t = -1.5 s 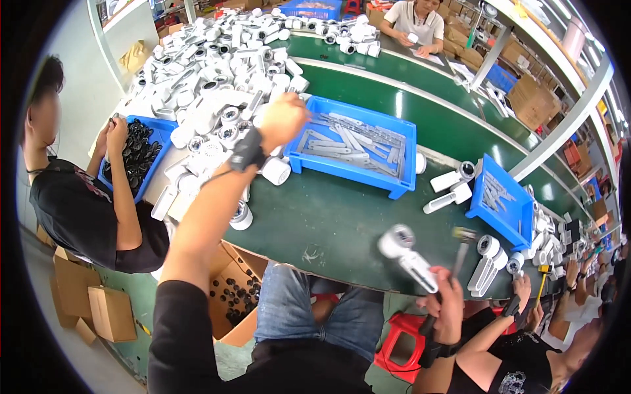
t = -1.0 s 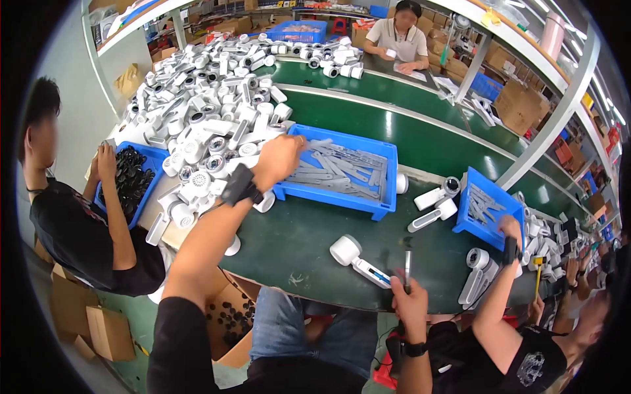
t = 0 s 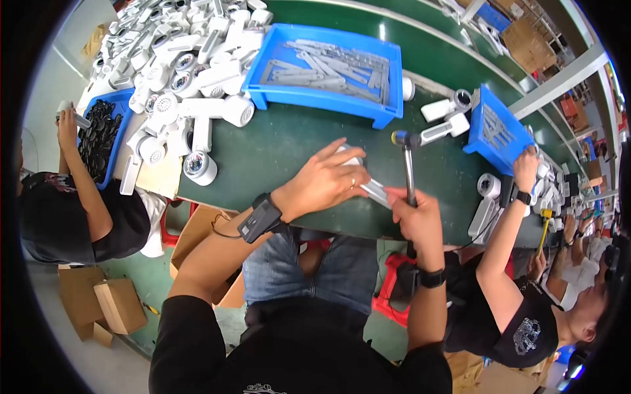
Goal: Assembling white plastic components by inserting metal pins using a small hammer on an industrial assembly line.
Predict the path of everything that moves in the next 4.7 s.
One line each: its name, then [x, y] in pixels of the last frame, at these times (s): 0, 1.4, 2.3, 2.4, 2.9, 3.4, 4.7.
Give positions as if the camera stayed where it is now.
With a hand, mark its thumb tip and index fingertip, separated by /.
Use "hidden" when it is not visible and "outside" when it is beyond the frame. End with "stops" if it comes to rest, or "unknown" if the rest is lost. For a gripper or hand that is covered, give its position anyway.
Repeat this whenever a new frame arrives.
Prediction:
small mallet with yellow and black head: [410, 195] [422, 252] [470, 244] [473, 236] [442, 222] [429, 215] [413, 198]
white handheld fan body: [365, 183] [370, 186] [334, 148] [267, 82] hidden hidden hidden
white handheld fan body: hidden [490, 212] [490, 212] [493, 215] [400, 195] [359, 188] [360, 180]
gray handle cover strip: [375, 191] [382, 194] [352, 160] [287, 85] hidden hidden hidden
left hand: [361, 194]/[364, 181] [370, 196]/[386, 180] [318, 158]/[328, 144] [255, 96]/[267, 78] [256, 56]/[261, 47] [297, 80]/[308, 74] [357, 192]/[368, 167]
right hand: [392, 199]/[387, 191] [407, 259]/[421, 226] [460, 239]/[470, 226] [470, 233]/[478, 223] [426, 221]/[424, 204] [416, 205]/[407, 194] [395, 191]/[391, 185]

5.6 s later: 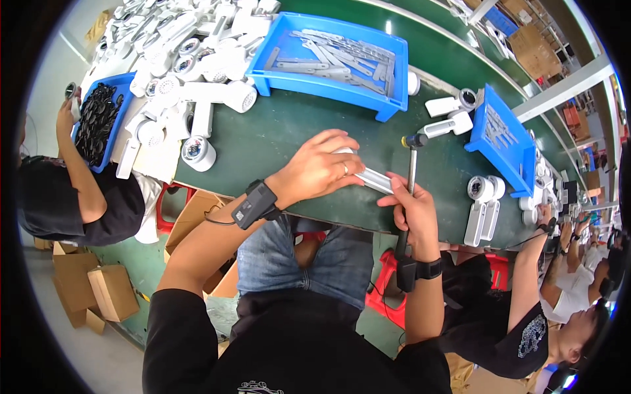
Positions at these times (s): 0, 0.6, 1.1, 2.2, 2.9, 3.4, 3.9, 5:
small mallet with yellow and black head: [408, 199] [428, 207] [415, 232] [421, 234] [412, 230] [394, 227] [472, 239] [420, 214]
white handheld fan body: [492, 209] [492, 209] [492, 209] [492, 209] [492, 209] [492, 209] [493, 209] [371, 175]
gray handle cover strip: [375, 179] [382, 181] [382, 182] [352, 161] [348, 165] [348, 165] hidden hidden
left hand: [360, 185]/[359, 171] [372, 187]/[382, 184] [373, 186]/[380, 183] [339, 172]/[354, 155] [336, 178]/[351, 167] [340, 177]/[340, 122] [166, 57]/[166, 43] [350, 142]/[359, 137]
right hand: [396, 178]/[387, 176] [423, 205]/[426, 186] [411, 236]/[420, 207] [421, 241]/[429, 214] [394, 245]/[417, 210] [375, 238]/[392, 200] [468, 248]/[476, 227] [398, 201]/[405, 181]

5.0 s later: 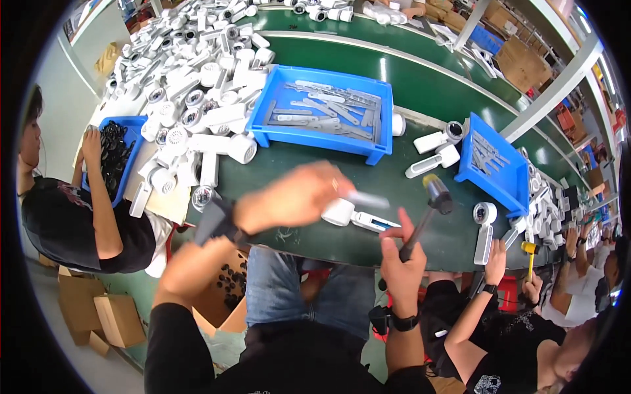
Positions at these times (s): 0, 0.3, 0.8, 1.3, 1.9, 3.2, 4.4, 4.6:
small mallet with yellow and black head: [408, 248] [412, 241] [413, 230] [407, 219] [428, 269] [410, 272] [404, 232] [421, 246]
white handheld fan body: hidden hidden hidden [481, 234] [481, 234] hidden [352, 218] [357, 218]
gray handle cover strip: [367, 199] [372, 222] [372, 222] [376, 222] [382, 223] [379, 221] hidden hidden
left hand: [338, 190]/[346, 185] [360, 223]/[371, 205] [363, 227]/[365, 200] [359, 226]/[364, 214] [371, 229]/[378, 222] [371, 225]/[387, 184] [288, 100]/[288, 98] [301, 119]/[305, 111]
right hand: [386, 238]/[393, 220] [388, 232]/[388, 225] [392, 226]/[390, 221] [390, 221]/[391, 218] [423, 275]/[436, 247] [401, 285]/[415, 255] [390, 231]/[393, 218] [402, 236]/[407, 219]

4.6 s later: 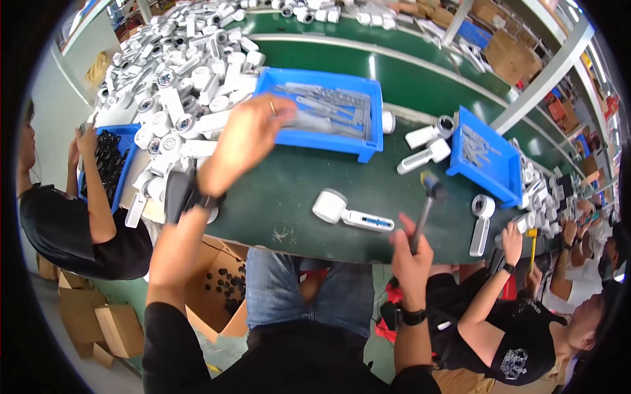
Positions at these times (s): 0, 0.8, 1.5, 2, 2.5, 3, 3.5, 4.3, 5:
small mallet with yellow and black head: [416, 238] [399, 223] [399, 227] [398, 228] [419, 272] [391, 266] [396, 259] [391, 242] [375, 247]
white handheld fan body: [351, 215] [351, 215] [353, 217] [350, 215] [358, 214] [356, 213] [342, 211] [340, 204] [337, 205]
gray handle cover strip: [307, 120] [363, 221] [364, 221] [363, 222] [372, 222] [369, 221] [327, 221] [327, 201] [323, 202]
left hand: [289, 121]/[293, 112] [348, 225]/[354, 207] [345, 225]/[352, 214] [347, 224]/[356, 212] [356, 224]/[368, 217] [356, 225]/[367, 217] [324, 225]/[332, 205] [314, 212]/[321, 198] [318, 212]/[317, 187]
right hand: [397, 230]/[401, 213] [381, 224]/[379, 222] [385, 220]/[379, 219] [383, 222]/[376, 220] [415, 277]/[423, 250] [394, 278]/[401, 253] [393, 270]/[402, 238] [373, 251]/[385, 217] [364, 258]/[374, 222]

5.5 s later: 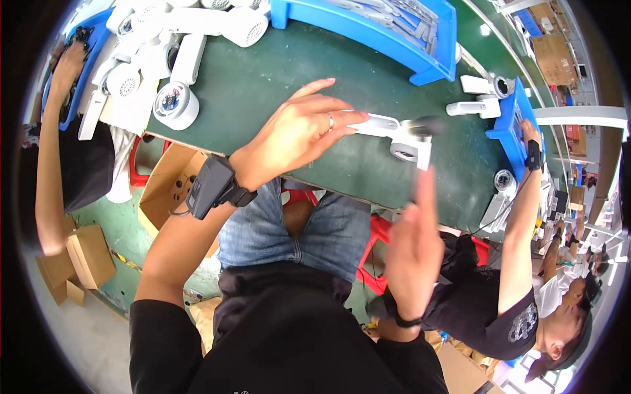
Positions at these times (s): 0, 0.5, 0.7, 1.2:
small mallet with yellow and black head: [418, 192] [437, 202] [400, 186] [447, 207]
gray handle cover strip: [371, 121] [369, 118] [372, 117] [368, 108]
left hand: [349, 129]/[368, 115] [349, 128]/[366, 113] [350, 128]/[367, 114] [348, 116]/[365, 104]
right hand: [406, 205]/[429, 165] [423, 215]/[448, 176] [405, 198]/[433, 163] [427, 212]/[455, 182]

